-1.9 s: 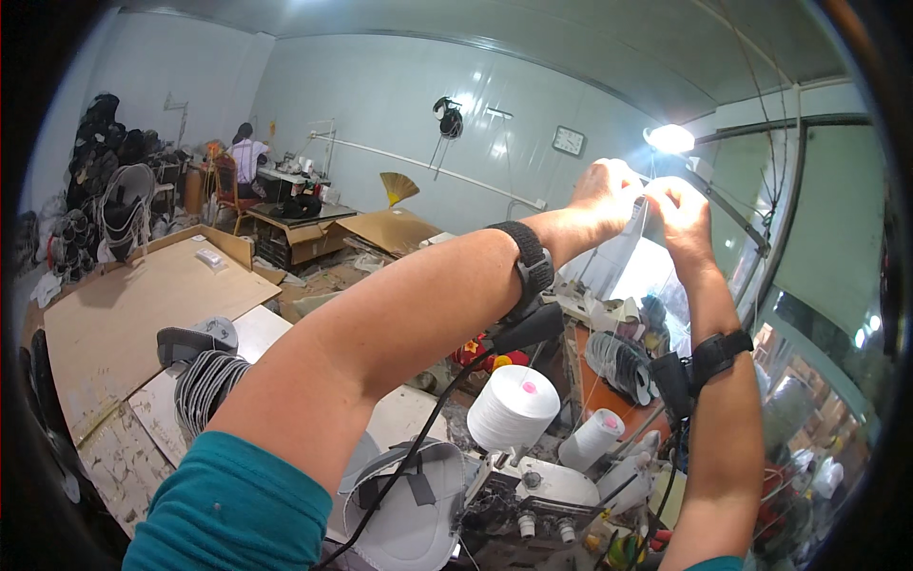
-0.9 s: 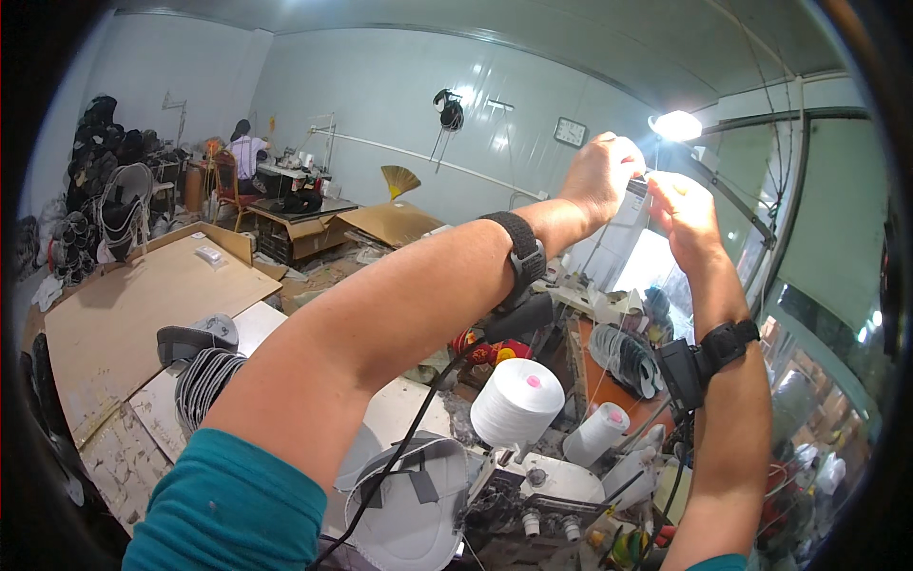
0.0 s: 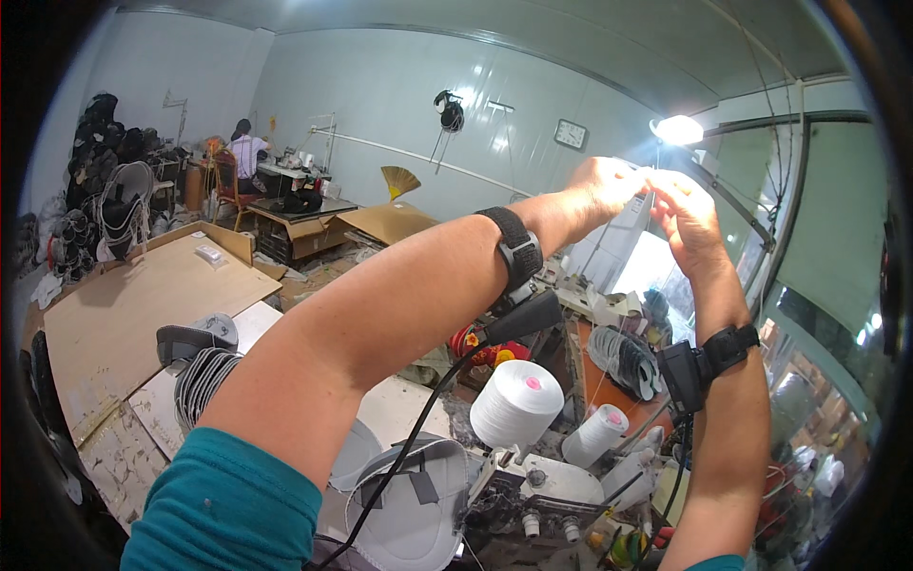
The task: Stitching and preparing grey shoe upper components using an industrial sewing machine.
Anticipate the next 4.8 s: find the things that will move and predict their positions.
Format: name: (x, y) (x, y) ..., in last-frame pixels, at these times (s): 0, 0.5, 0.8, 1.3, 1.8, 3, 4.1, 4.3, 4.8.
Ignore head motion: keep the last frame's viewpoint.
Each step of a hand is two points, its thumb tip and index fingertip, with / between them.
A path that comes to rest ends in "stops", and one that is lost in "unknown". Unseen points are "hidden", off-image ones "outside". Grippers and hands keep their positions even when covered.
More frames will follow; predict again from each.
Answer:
grey shoe upper: (409, 505) (409, 505) (409, 505) (409, 505) (409, 505) (418, 504) (382, 515) (398, 518) (414, 483)
white sewing thread: (649, 180) (635, 186) (633, 181) (637, 258) hidden hidden hidden hidden hidden
left hand: (639, 184)/(634, 190) (628, 183)/(628, 192) (629, 182)/(626, 192) (533, 168)/(524, 139) (310, 538)/(310, 518) (400, 461)/(397, 459) (400, 551)/(390, 546) (407, 558)/(410, 552) (404, 475)/(379, 453)
right hand: (656, 181)/(653, 176) (642, 188)/(638, 187) (635, 185)/(632, 185) (719, 260)/(719, 205) outside (443, 553)/(436, 540) (459, 551)/(460, 538) (461, 553)/(458, 542) (460, 570)/(460, 567)

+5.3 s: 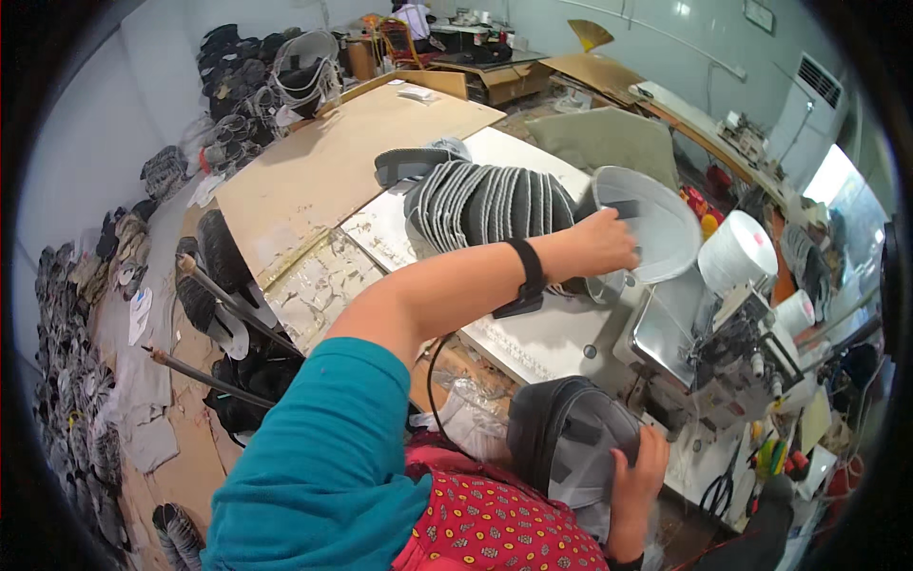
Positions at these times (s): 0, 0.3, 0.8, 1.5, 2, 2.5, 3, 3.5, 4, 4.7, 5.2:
grey shoe upper: (649, 226) (598, 263) (603, 243) stops
grey shoe upper: (588, 445) (580, 442) (676, 448) (676, 315) (658, 325) (711, 327) (738, 330) (669, 351) (672, 346) (675, 309) (653, 326)
left hand: (620, 260)/(624, 258) (573, 279)/(573, 282) (571, 307)/(594, 292) (661, 260)/(657, 267) (640, 342)/(619, 350) (629, 371)/(648, 368) (663, 335)/(677, 304) (644, 296)/(654, 308) (668, 293)/(660, 303) (643, 268)/(634, 273) (630, 349)/(608, 365)
right hand: (621, 455)/(646, 434) (624, 453)/(634, 444) (709, 441)/(717, 430) (658, 387)/(669, 375) (676, 387)/(691, 370) (678, 399)/(683, 390) (678, 383)/(680, 380) (653, 422)/(655, 412) (665, 401)/(670, 377) (672, 385)/(675, 369) (673, 388)/(685, 372)

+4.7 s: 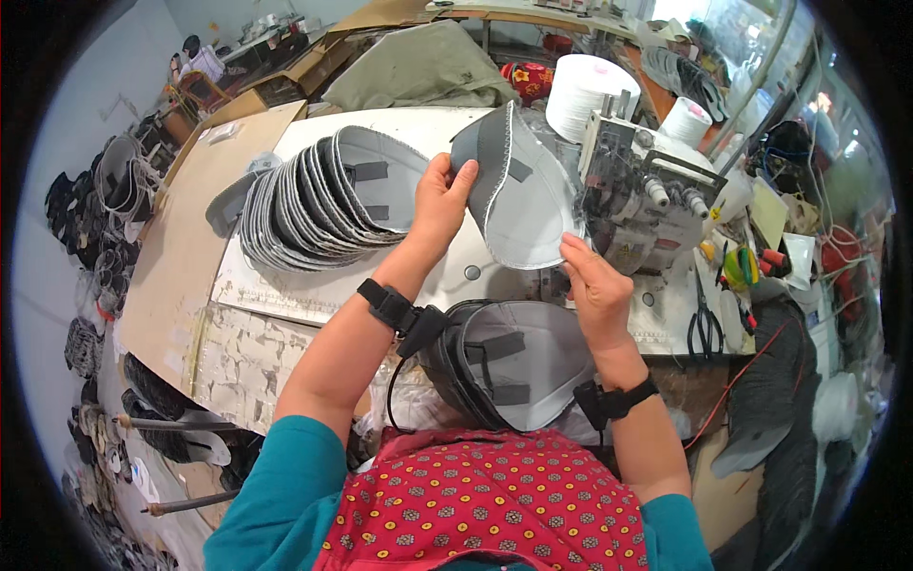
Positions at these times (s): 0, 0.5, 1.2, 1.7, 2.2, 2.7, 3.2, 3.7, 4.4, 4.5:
grey shoe upper: (516, 188) (492, 223) (507, 135) (398, 173) stops
grey shoe upper: (525, 364) (525, 364) (525, 364) (525, 364) (518, 376) (549, 299) (535, 233) (511, 187) (554, 191) (554, 189)
left hand: (475, 164)/(471, 175) (499, 253)/(490, 280) (524, 185)/(541, 166) (383, 228)/(387, 223) (496, 313)/(498, 299) (491, 276)/(491, 278) (465, 148)/(519, 155) (463, 142)/(473, 162) (500, 279)/(520, 269) (503, 275)/(519, 265)
right hand: (575, 262)/(566, 245) (580, 262)/(582, 240) (586, 315)/(589, 302) (637, 78)/(636, 76) (621, 99)/(623, 82) (633, 297)/(631, 262) (592, 256)/(581, 249) (562, 264)/(556, 249) (589, 270)/(588, 260) (588, 273)/(587, 262)

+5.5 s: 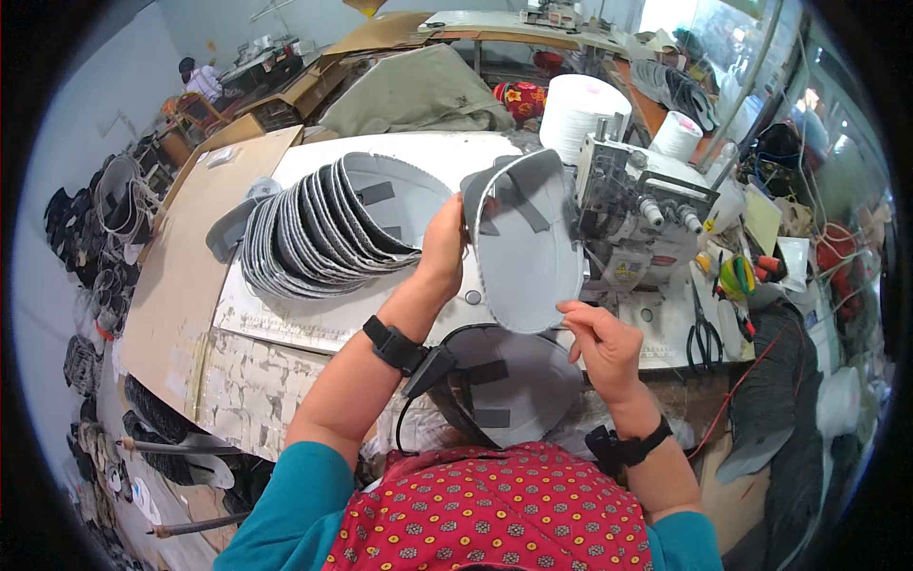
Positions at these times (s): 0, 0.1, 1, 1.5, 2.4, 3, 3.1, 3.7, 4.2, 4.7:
grey shoe upper: (522, 240) (530, 229) (523, 221) (512, 156) (399, 197) stops
grey shoe upper: (514, 385) (514, 385) (514, 385) (480, 391) (530, 233) (495, 241) (505, 242) (577, 189) (549, 267) (524, 217)
left hand: (475, 196)/(491, 209) (473, 183)/(492, 188) (530, 270)/(520, 261) (493, 190)/(500, 182) (494, 188)/(508, 191) (495, 260)/(487, 293) (512, 285)/(500, 295) (510, 253)/(517, 229) (524, 245)/(530, 225) (490, 177)/(493, 177)
right hand: (573, 322)/(570, 316) (572, 309)/(570, 303) (599, 287)/(602, 284) (535, 365)/(536, 329) (581, 271)/(574, 264) (576, 283)/(581, 261) (577, 279)/(581, 262) (571, 287)/(576, 283) (585, 303)/(578, 291) (572, 291)/(572, 284)

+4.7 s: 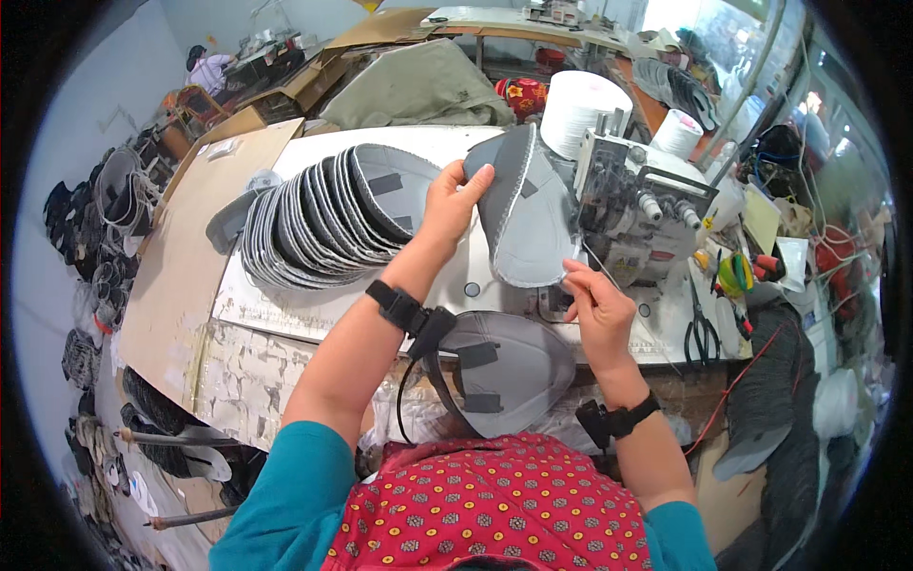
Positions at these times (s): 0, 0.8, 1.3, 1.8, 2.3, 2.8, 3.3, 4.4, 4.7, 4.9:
grey shoe upper: (524, 207) (507, 179) (423, 170) (393, 185) stops
grey shoe upper: (504, 374) (504, 374) (489, 373) (533, 315) (526, 203) (512, 205) (492, 218) (594, 200) (523, 258) (525, 229)
left hand: (490, 169)/(494, 170) (519, 202)/(486, 184) (458, 195)/(462, 188) (394, 258)/(410, 234) (503, 175)/(508, 162) (486, 190)/(473, 169) (465, 214)/(466, 228) (528, 235)/(524, 193) (499, 219)/(512, 211) (470, 187)/(497, 196)
right hand: (571, 284)/(570, 277) (573, 319)/(584, 304) (557, 341)/(559, 327) (622, 301)/(627, 284) (580, 270)/(570, 260) (550, 280)/(547, 258) (577, 266)/(568, 243) (572, 281)/(571, 271) (576, 316)/(569, 307) (575, 310)/(571, 303)

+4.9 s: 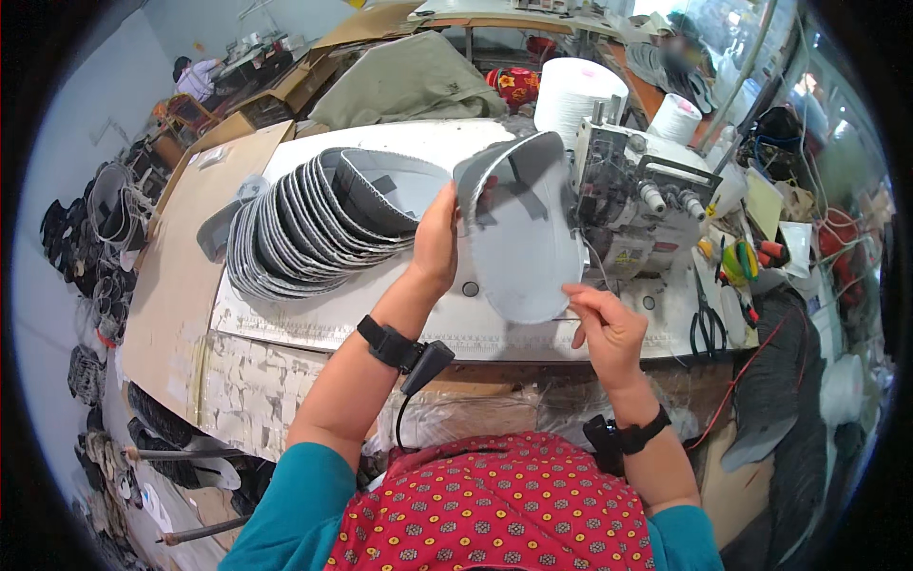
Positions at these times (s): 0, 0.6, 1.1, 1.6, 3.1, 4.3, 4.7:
grey shoe upper: (521, 228) (486, 209) (520, 221) (511, 148) (369, 187) stops
red string: (738, 378) (738, 378) (738, 378) hidden (753, 412) outside (309, 539)
left hand: (462, 185)/(491, 192) (464, 201)/(463, 223) (542, 289)/(530, 274) (506, 190)/(511, 175) (615, 473)/(619, 462) (217, 563)/(225, 568) (220, 490)/(235, 494)
right hand: (577, 307)/(572, 301) (574, 273)/(571, 252) (585, 276)/(586, 252) (585, 332)/(585, 333) (727, 408)/(726, 421) (612, 126)/(616, 150) (502, 116)/(448, 123)

